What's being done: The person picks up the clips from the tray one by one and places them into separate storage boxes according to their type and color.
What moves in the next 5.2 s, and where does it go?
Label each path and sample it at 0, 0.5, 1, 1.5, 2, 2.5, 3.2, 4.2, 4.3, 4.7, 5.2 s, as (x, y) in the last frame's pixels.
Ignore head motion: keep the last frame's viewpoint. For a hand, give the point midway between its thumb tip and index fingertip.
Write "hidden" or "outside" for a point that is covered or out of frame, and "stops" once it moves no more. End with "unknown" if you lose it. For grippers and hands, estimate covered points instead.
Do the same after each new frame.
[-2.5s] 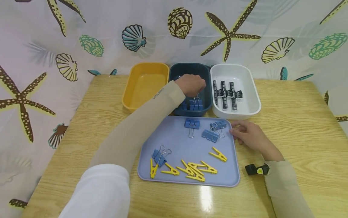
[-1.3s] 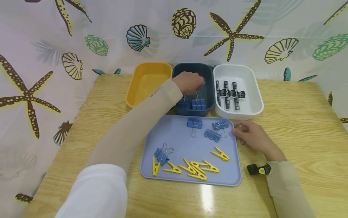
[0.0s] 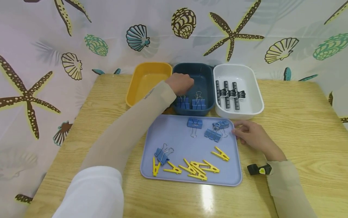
left hand: (188, 90) (188, 91) (187, 93) (187, 95) (188, 94) (189, 94) (186, 97) (187, 102) (187, 102) (187, 103) (188, 106)

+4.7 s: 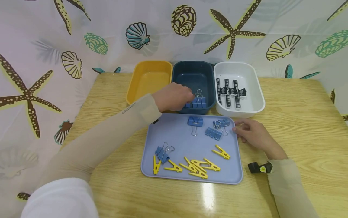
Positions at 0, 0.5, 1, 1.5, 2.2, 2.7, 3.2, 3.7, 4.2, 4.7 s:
blue binder clip: (195, 122) (195, 122) (195, 122) (195, 122) (195, 122) (195, 122) (195, 122) (196, 124) (195, 125) (186, 131)
left hand: (187, 102) (188, 104) (189, 105) (191, 109) (195, 113) (196, 117) (197, 121) (197, 123) (196, 123) (193, 127)

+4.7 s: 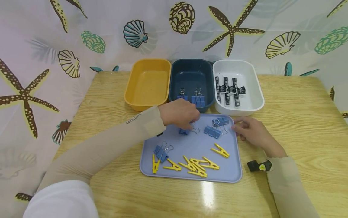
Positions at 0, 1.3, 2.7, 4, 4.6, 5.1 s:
blue binder clip: (185, 130) (191, 136) (190, 134) (190, 128) (190, 124) (191, 119)
left hand: (192, 126) (195, 123) (195, 121) (197, 117) (196, 112) (197, 107)

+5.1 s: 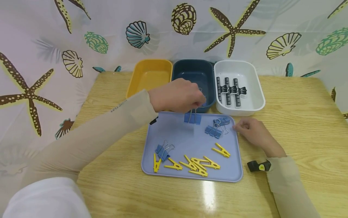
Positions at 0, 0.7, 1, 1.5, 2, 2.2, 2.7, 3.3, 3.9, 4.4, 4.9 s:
blue binder clip: (192, 118) (192, 112) (192, 109) (192, 106) (191, 104) (191, 103) (190, 100) (189, 96) (188, 92) (185, 88) (184, 86)
left hand: (198, 106) (196, 102) (196, 98) (196, 96) (195, 93) (194, 92) (193, 89) (191, 86) (189, 82) (187, 77) (185, 76)

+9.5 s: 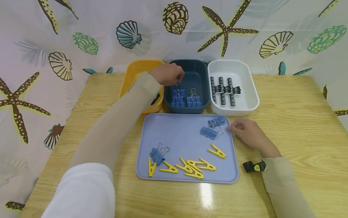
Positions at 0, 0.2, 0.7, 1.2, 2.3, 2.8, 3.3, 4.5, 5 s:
left hand: (180, 82) (179, 82) (180, 82) (180, 84) (180, 84) (180, 84) (181, 86) (181, 96) (179, 102)

